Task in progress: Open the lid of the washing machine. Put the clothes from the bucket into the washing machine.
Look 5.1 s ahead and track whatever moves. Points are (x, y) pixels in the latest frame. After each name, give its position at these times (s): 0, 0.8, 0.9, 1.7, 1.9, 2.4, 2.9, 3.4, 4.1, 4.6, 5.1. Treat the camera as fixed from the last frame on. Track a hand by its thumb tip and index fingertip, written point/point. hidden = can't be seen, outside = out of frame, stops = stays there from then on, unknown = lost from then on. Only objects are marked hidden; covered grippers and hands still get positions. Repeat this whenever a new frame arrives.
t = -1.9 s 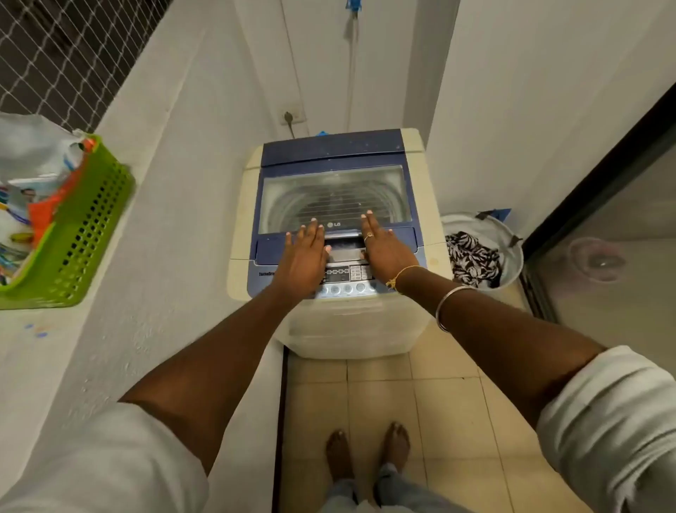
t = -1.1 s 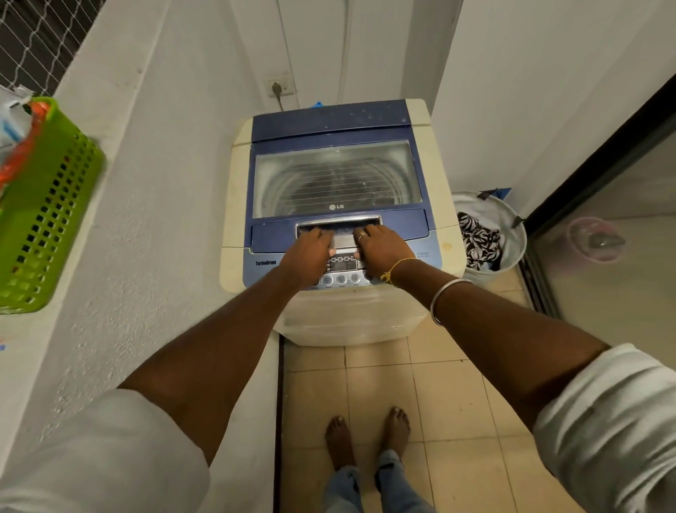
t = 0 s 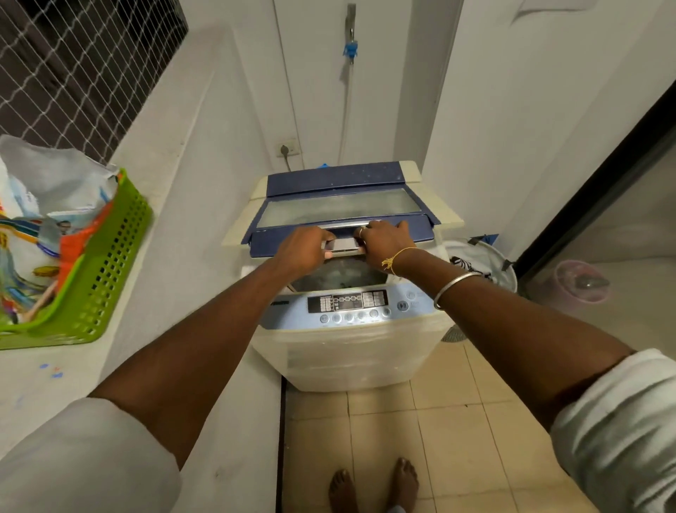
blue and cream washing machine lid: (340, 206) (334, 159) (335, 155) (334, 149) (335, 150) stops
left hand: (327, 251)/(327, 252) (322, 167)/(322, 149) (321, 162)/(322, 147) (313, 160)/(317, 133) (311, 161)/(317, 133) (319, 192)/(313, 168) (326, 240)/(313, 218) (375, 241)/(363, 218) (536, 229)/(523, 211) (511, 218)/(506, 209) (480, 241)/(474, 235)
right hand: (363, 249)/(359, 239) (355, 162)/(350, 147) (356, 157)/(350, 140) (360, 148)/(349, 131) (361, 152)/(349, 131) (352, 193)/(356, 167) (342, 254)/(352, 216) (388, 255)/(397, 218) (545, 238)/(544, 205) (530, 225)/(526, 205) (493, 255)/(489, 238)

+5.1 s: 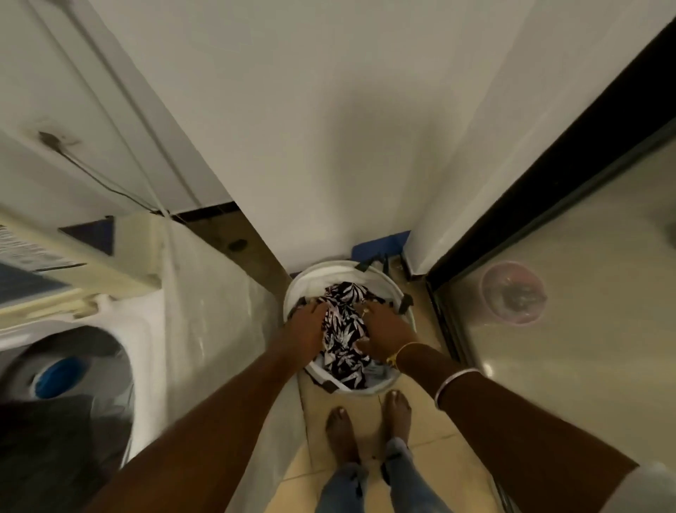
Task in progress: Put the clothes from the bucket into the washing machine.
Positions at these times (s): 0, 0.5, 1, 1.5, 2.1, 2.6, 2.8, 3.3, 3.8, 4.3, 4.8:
black and white leaf-print clothes bundle: (344, 333) (341, 330) (343, 324) (338, 278) (319, 246) outside outside outside (124, 401) stops
left hand: (328, 327)/(327, 302) (331, 338)/(327, 297) (335, 309)/(332, 296) (319, 271)/(318, 255) (241, 315)/(235, 243) unknown
right hand: (355, 342)/(356, 300) (343, 343)/(351, 302) (345, 326)/(348, 302) (341, 281)/(343, 251) (325, 324)/(314, 240) unknown

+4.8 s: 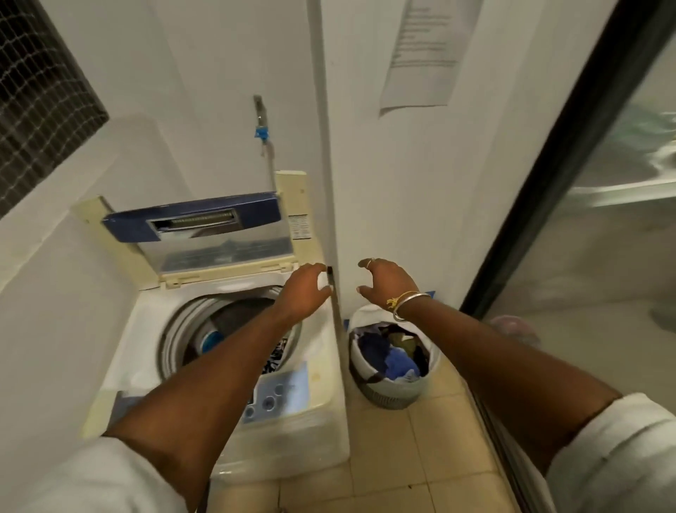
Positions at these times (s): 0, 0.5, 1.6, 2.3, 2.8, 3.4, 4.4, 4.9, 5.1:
blue and pale grey clothes bundle: (391, 359) (391, 359) (391, 359) (383, 357) (386, 308) (386, 264) (234, 298) (257, 353) (257, 353)
left hand: (332, 287)/(324, 269) (412, 276)/(402, 260) (384, 350)/(380, 339) (383, 348)/(381, 343) (389, 294)/(387, 290) (395, 253)/(393, 245) (194, 300)/(186, 283) (198, 335)/(201, 321) (213, 319)/(216, 308)
right hand: (360, 288)/(362, 264) (424, 285)/(426, 263) (401, 353)/(402, 350) (396, 350)/(392, 344) (403, 299)/(401, 294) (415, 257)/(415, 248) (231, 286)/(231, 276) (241, 320)/(243, 308) (247, 315)/(248, 302)

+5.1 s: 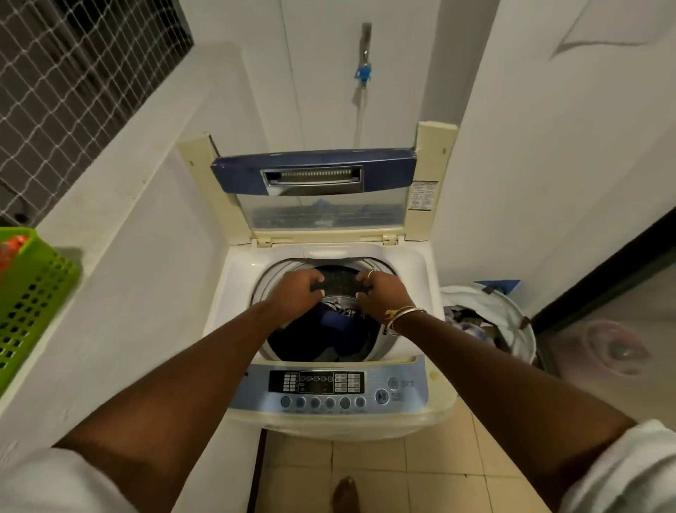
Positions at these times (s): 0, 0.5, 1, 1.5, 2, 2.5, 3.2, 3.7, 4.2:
blue plaid shirt: (465, 326) (465, 326) (465, 326) (465, 326) (465, 326) (452, 340) (464, 324) (478, 296) (519, 258)
left hand: (324, 293)/(324, 281) (458, 295)/(452, 281) (575, 297)/(563, 281) (499, 292)/(495, 288) (470, 322)/(466, 315) (448, 349)/(447, 320) (468, 309)/(463, 298) (488, 278)/(482, 267) (532, 243)/(523, 231)
right hand: (362, 295)/(361, 279) (494, 300)/(488, 286) (597, 300)/(591, 283) (532, 305)/(530, 298) (478, 336)/(480, 335) (460, 355)/(470, 337) (483, 321)/(483, 315) (514, 285)/(508, 280) (578, 253)/(574, 249)

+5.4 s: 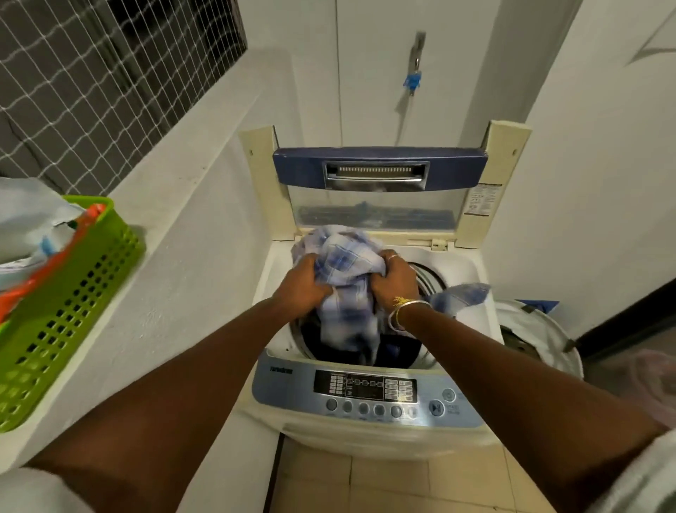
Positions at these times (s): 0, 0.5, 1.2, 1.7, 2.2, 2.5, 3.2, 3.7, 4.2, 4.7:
blue plaid shirt: (346, 280) (371, 337) stops
olive green garment: (520, 343) (520, 343) (520, 343) (520, 343) (520, 343) (520, 343) (494, 353) (524, 317) (569, 272) (642, 245)
left hand: (338, 289)/(327, 270) (361, 311)/(358, 296) (551, 311)/(547, 295) (609, 299)/(595, 287) (531, 316)/(523, 311) (511, 332)/(504, 329) (489, 350)/(482, 341) (517, 307)/(517, 299) (548, 259)/(550, 253) (611, 209)/(617, 191)
right hand: (373, 278)/(376, 264) (381, 317)/(397, 293) (597, 312)/(596, 295) (624, 308)/(625, 293) (560, 335)/(556, 328) (530, 346)/(526, 341) (504, 358)/(507, 352) (539, 321)/(535, 311) (595, 280)/(586, 260) outside/(663, 207)

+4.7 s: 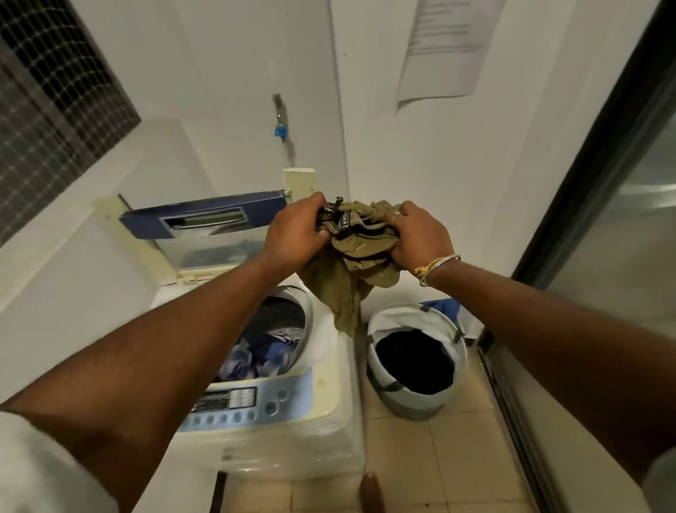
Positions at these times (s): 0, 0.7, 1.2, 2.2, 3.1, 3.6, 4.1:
olive green garment: (354, 252) (242, 312) (260, 361) stops
left hand: (326, 229)/(325, 217) (180, 302)/(177, 288) (199, 319)/(198, 297) (401, 290)/(397, 271) (407, 340)/(402, 329) (406, 383)/(396, 351) (401, 350)/(400, 348)
right hand: (389, 240)/(380, 221) (224, 286)/(230, 279) (238, 314)/(246, 293) (418, 298)/(424, 280) (422, 349)/(425, 336) (419, 369)/(419, 351) (425, 346)/(425, 346)

